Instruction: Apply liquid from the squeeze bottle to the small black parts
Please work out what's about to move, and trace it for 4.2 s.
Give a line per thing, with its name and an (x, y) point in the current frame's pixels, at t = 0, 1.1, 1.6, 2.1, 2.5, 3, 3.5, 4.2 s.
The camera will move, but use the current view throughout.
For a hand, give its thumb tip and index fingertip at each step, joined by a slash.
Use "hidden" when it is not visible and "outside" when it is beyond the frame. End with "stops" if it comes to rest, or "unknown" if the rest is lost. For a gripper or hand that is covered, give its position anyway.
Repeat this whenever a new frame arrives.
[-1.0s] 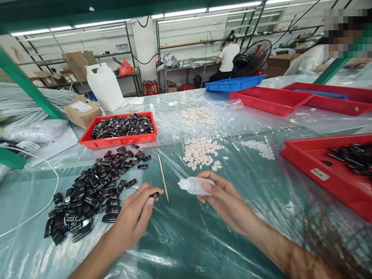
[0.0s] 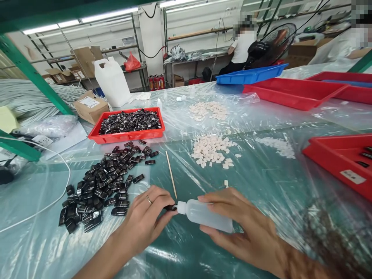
translucent squeeze bottle: (206, 215) (208, 218) (208, 217) (211, 220) (210, 225) (211, 224) (217, 172) (187, 206)
small black plastic part: (171, 208) (175, 211) (176, 212) (178, 212) (177, 211) (179, 213) (175, 209) (161, 193)
left hand: (176, 208)/(173, 205) (178, 212)/(176, 209) (178, 212)/(178, 211) (179, 213)/(177, 210) (178, 214)/(178, 210) (178, 214)/(178, 211) (178, 212)/(176, 206) (165, 199)/(163, 191)
right hand: (205, 218)/(202, 208) (209, 226)/(203, 200) (212, 228)/(205, 201) (212, 233)/(207, 207) (216, 238)/(202, 220) (218, 230)/(203, 217) (211, 179)/(213, 172) (228, 173)/(224, 182)

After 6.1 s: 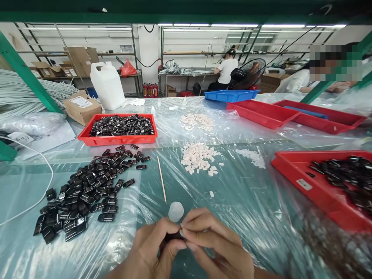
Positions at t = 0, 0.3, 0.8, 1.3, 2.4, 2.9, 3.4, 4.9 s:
small black plastic part: (173, 236) (174, 236) (175, 232) (140, 213) (166, 218) (170, 226) (174, 235) (183, 246)
tiny translucent white cap: hidden hidden hidden hidden hidden (182, 227) (186, 234) (188, 246)
right hand: (188, 247)/(180, 237) (186, 248)/(178, 240) (184, 245)/(181, 242) (247, 156)/(254, 155) (192, 225)/(191, 230) (185, 229)/(186, 235) (185, 235)/(188, 240) (186, 256)/(184, 245)

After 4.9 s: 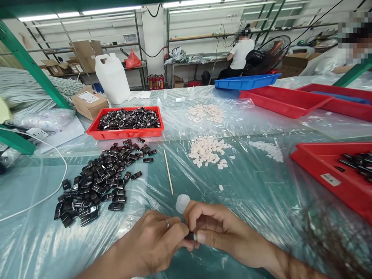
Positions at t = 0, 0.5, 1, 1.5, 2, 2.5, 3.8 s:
translucent squeeze bottle: (183, 204) (183, 204) (183, 204) (183, 204) (183, 204) (182, 205) (203, 202)
small black plastic part: (191, 236) (186, 228) (159, 190) hidden hidden hidden hidden
small black plastic part: hidden hidden hidden hidden hidden (144, 179) (169, 199)
tiny translucent white cap: (195, 236) (192, 228) hidden hidden hidden hidden hidden
right hand: (193, 246)/(191, 235) (192, 239)/(191, 233) (211, 181)/(204, 186) (211, 169)/(204, 175) (202, 185)/(195, 184) (186, 213)/(181, 203) (204, 205)/(196, 192)

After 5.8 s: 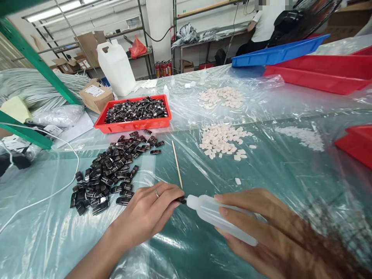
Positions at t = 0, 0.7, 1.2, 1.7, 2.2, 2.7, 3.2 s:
translucent squeeze bottle: (221, 217) (223, 201) (220, 212) (222, 222) (224, 221) (224, 224) (241, 163)
small black plastic part: (181, 200) (172, 204) (176, 202) (179, 204) stops
left hand: (178, 202)/(183, 195) (173, 205)/(174, 206) (178, 203)/(178, 201) (180, 207)/(181, 200) (180, 207)/(183, 201) (183, 209)/(184, 204) (177, 205)/(182, 199)
right hand: (229, 225)/(219, 215) (215, 207)/(218, 190) (220, 219)/(217, 203) (227, 230)/(216, 216) (229, 229)/(224, 212) (227, 243)/(225, 222) (230, 175)/(237, 161)

